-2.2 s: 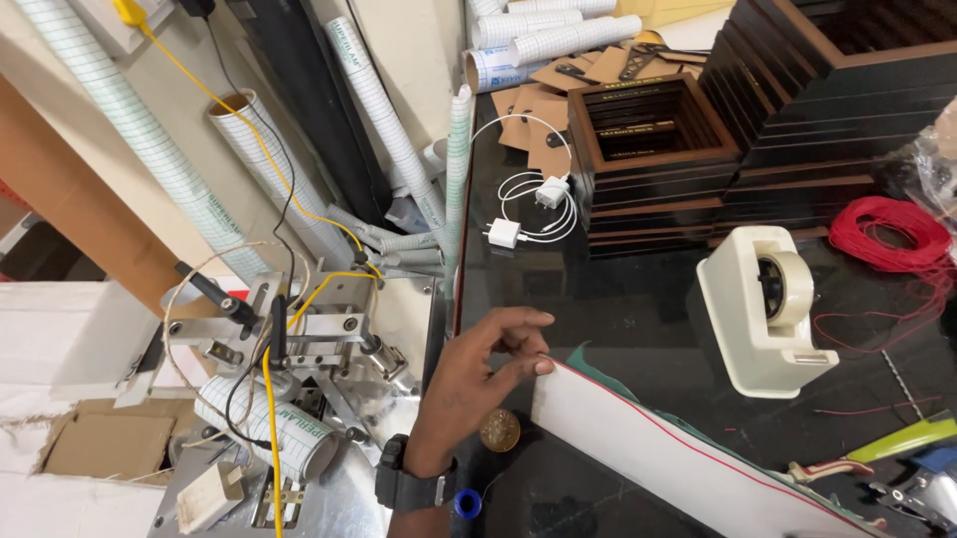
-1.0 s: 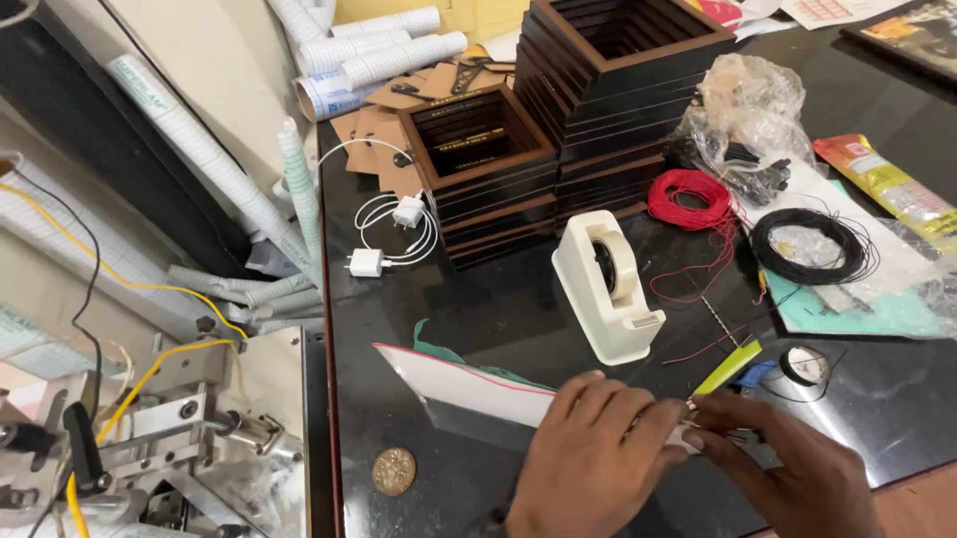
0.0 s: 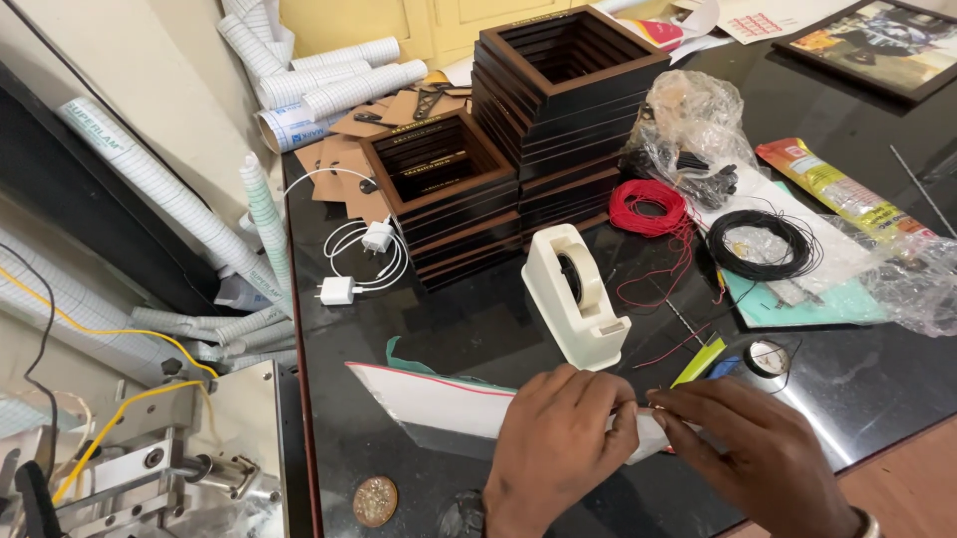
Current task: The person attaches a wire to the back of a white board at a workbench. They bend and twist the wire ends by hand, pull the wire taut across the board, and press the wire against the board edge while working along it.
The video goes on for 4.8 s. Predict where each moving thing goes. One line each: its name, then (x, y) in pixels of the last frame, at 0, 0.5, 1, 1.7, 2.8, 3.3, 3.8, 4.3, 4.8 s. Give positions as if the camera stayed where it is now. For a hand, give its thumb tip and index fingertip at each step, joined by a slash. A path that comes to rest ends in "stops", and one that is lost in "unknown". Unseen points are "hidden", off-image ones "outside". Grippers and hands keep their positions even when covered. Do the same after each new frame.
white board with green backing film: (493, 412) (500, 411) (502, 410) (509, 400) (508, 408) (504, 401) (511, 402) (509, 405) (507, 411)
thin red wire along the board: (496, 393) (500, 392) (502, 391) (509, 384) (509, 398) (509, 388) (518, 387) (515, 394) (513, 400)
left hand: (631, 412)/(618, 405) (635, 420)/(622, 409) (634, 415)/(632, 397) (631, 420)/(632, 405) (631, 435)/(631, 421) (629, 421)/(631, 405) (633, 424)/(634, 409) (629, 437)/(643, 406) (636, 479)/(630, 457)
right hand: (666, 425)/(660, 395) (659, 425)/(665, 400) (669, 429)/(667, 403) (709, 409)/(697, 381) (629, 343)/(621, 358) (733, 351)/(707, 346) (647, 496)/(633, 487) (661, 481)/(620, 465) (690, 478)/(619, 462)

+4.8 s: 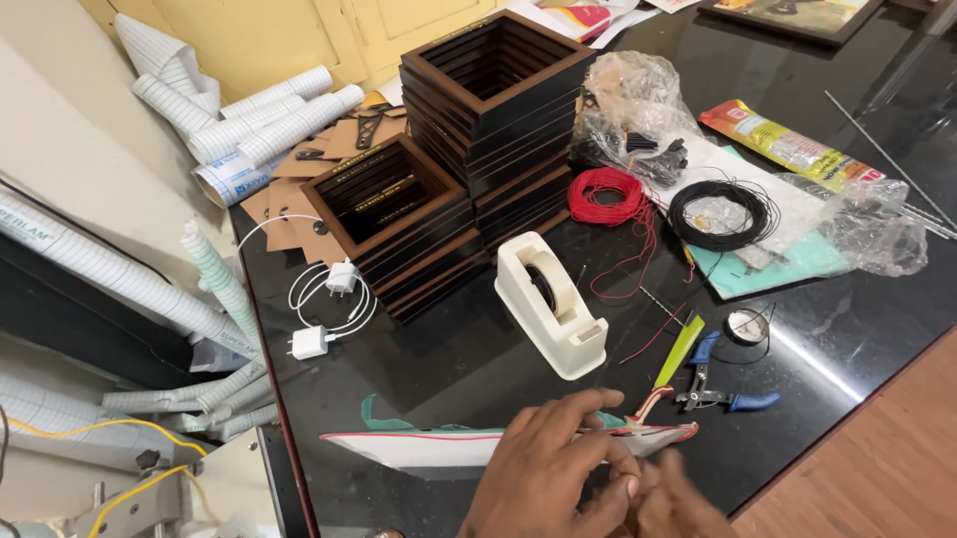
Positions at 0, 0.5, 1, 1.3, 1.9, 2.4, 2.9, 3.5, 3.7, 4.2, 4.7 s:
thin red wire along the board: (490, 436) (489, 434) (490, 429) (492, 424) (492, 423) (496, 423) stops
short black cable lead: (636, 433) (596, 452) (643, 427) (646, 429) (644, 431) (648, 432) (647, 432) (648, 432) (648, 429) stops
left hand: (624, 492)/(615, 469) (622, 480)/(617, 445) (610, 444)/(610, 417) (612, 447)/(612, 423) (613, 441)/(611, 425) (614, 442)/(613, 426) (614, 446)/(616, 430) (618, 449)/(609, 435) (618, 450)/(607, 432) (629, 433)/(619, 417) (629, 436)/(618, 423)
right hand: (686, 461)/(617, 458) (649, 481)/(640, 469) (646, 464)/(636, 449) (648, 457)/(635, 443) (648, 457)/(637, 443) (651, 455)/(640, 442) (651, 454)/(640, 441) (649, 449)/(641, 437) (648, 445)/(638, 434) stops

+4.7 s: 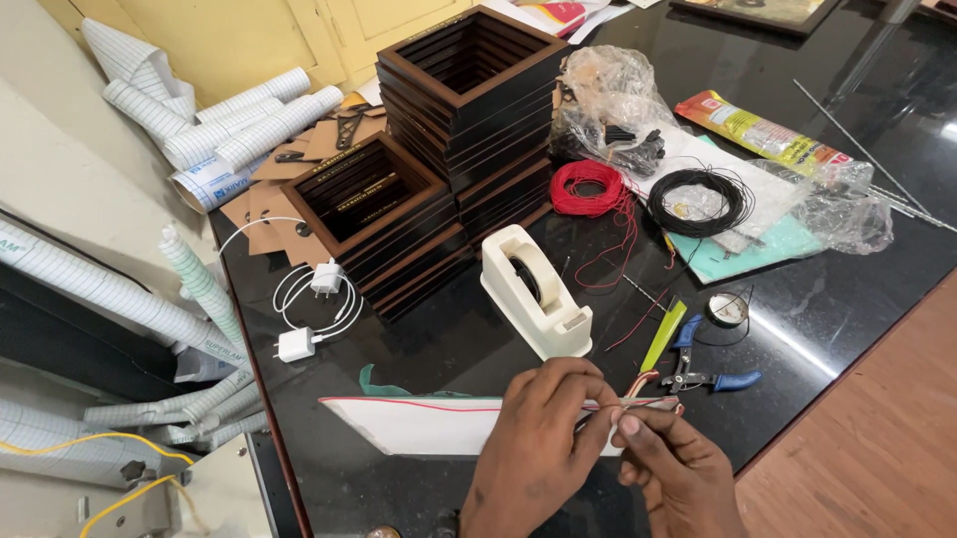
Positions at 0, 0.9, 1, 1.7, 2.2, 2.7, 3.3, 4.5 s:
white board with green backing film: (484, 426) (480, 431) (481, 430) (477, 423) (473, 433) (466, 437) (477, 438) (482, 435)
short black cable lead: (636, 407) (608, 417) (606, 426) (616, 422) (604, 431) (606, 443) hidden hidden
left hand: (616, 419)/(605, 407) (595, 444)/(612, 424) (599, 438)/(611, 411) (603, 433)/(602, 413) (602, 445)/(597, 426) (605, 456)/(595, 439) (607, 451)/(594, 437) (605, 464)/(602, 447)
right hand: (633, 425)/(622, 417) (637, 424)/(625, 415) (638, 423)/(629, 412) (665, 450)/(668, 422) (631, 458)/(638, 427) (631, 450)/(641, 438) (634, 432)/(640, 417) (630, 453)/(630, 427)

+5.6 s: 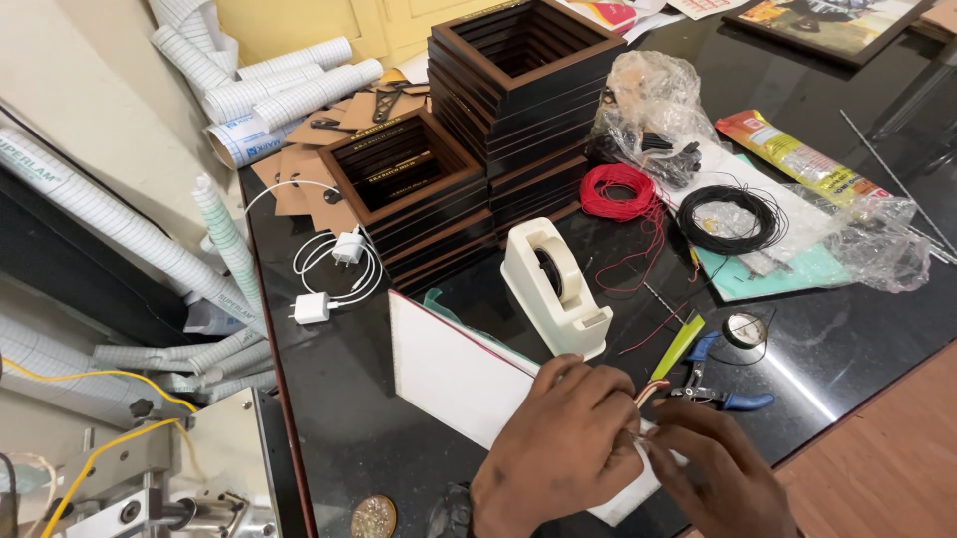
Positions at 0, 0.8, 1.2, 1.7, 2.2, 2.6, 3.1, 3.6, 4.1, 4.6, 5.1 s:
thin red wire along the board: (517, 368) (519, 373) (523, 375) (534, 371) (525, 378) (521, 371) (524, 372) (511, 383) (512, 383) (506, 390) (494, 393)
left hand: (630, 451)/(621, 433) (627, 445)/(626, 444) (636, 469)/(633, 439) (645, 434)/(637, 431) (649, 449)/(642, 422) (652, 434)/(635, 418) (636, 440)/(634, 425) (629, 412)/(628, 393) (627, 426)/(627, 395) (622, 421)/(623, 398) (613, 418)/(619, 384)
right hand: (648, 450)/(663, 430) (650, 448)/(670, 436) (649, 444)/(666, 438) (666, 455)/(667, 439) (661, 439)/(673, 424) (657, 444)/(669, 430) (657, 428)/(668, 419) (651, 414)/(662, 391) (644, 411)/(651, 392) (637, 420)/(647, 383) (642, 414)/(650, 397)

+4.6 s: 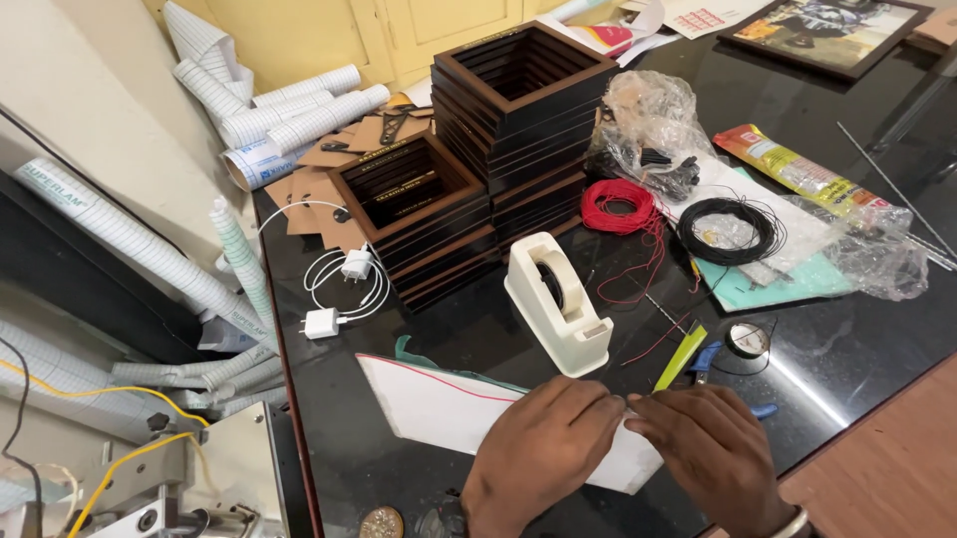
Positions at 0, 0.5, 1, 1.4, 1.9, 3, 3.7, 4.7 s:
white board with green backing film: (493, 418) (485, 419) (486, 420) (489, 417) (479, 418) (473, 419) stops
thin red wire along the board: (501, 399) (489, 402) (491, 405) (492, 403) (483, 403) (477, 406) stops
left hand: (614, 428)/(614, 406) (603, 424)/(609, 391) (625, 421)/(618, 393) (627, 420)/(622, 400) (605, 407)/(602, 387) (598, 412)/(594, 389) (587, 421)/(589, 404) (586, 429)/(596, 409)
right hand: (630, 428)/(639, 391) (637, 423)/(643, 405) (638, 424)/(642, 393) (650, 419)/(653, 394) (641, 309)/(625, 310) (657, 345)/(642, 360) (621, 402)/(615, 390) (617, 374)/(613, 372)

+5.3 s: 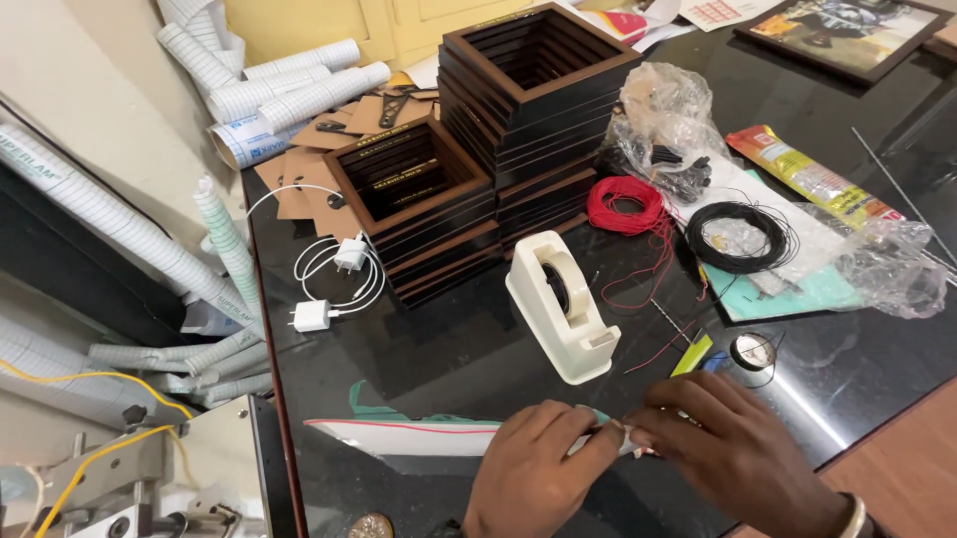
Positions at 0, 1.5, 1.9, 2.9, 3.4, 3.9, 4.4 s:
white board with green backing film: (478, 442) (480, 441) (475, 444) (469, 410) (447, 408) (427, 393) (454, 374)
thin red wire along the board: (478, 432) (480, 436) (474, 438) (466, 385) (441, 399) (430, 397) (444, 379)
short black cable lead: hidden hidden hidden (528, 381) (510, 393) (491, 385) (515, 354)
left hand: (603, 452)/(613, 431) (619, 451)/(615, 426) (612, 449)/(603, 425) (374, 419)/(360, 400) (356, 422)/(325, 413) (351, 426)/(326, 420) (353, 418)/(334, 403)
right hand: (643, 452)/(635, 419) (653, 458)/(646, 427) (645, 454)/(633, 417) (583, 355)/(579, 333) (438, 392)/(438, 383) (410, 384)/(434, 384) (423, 373)/(441, 370)

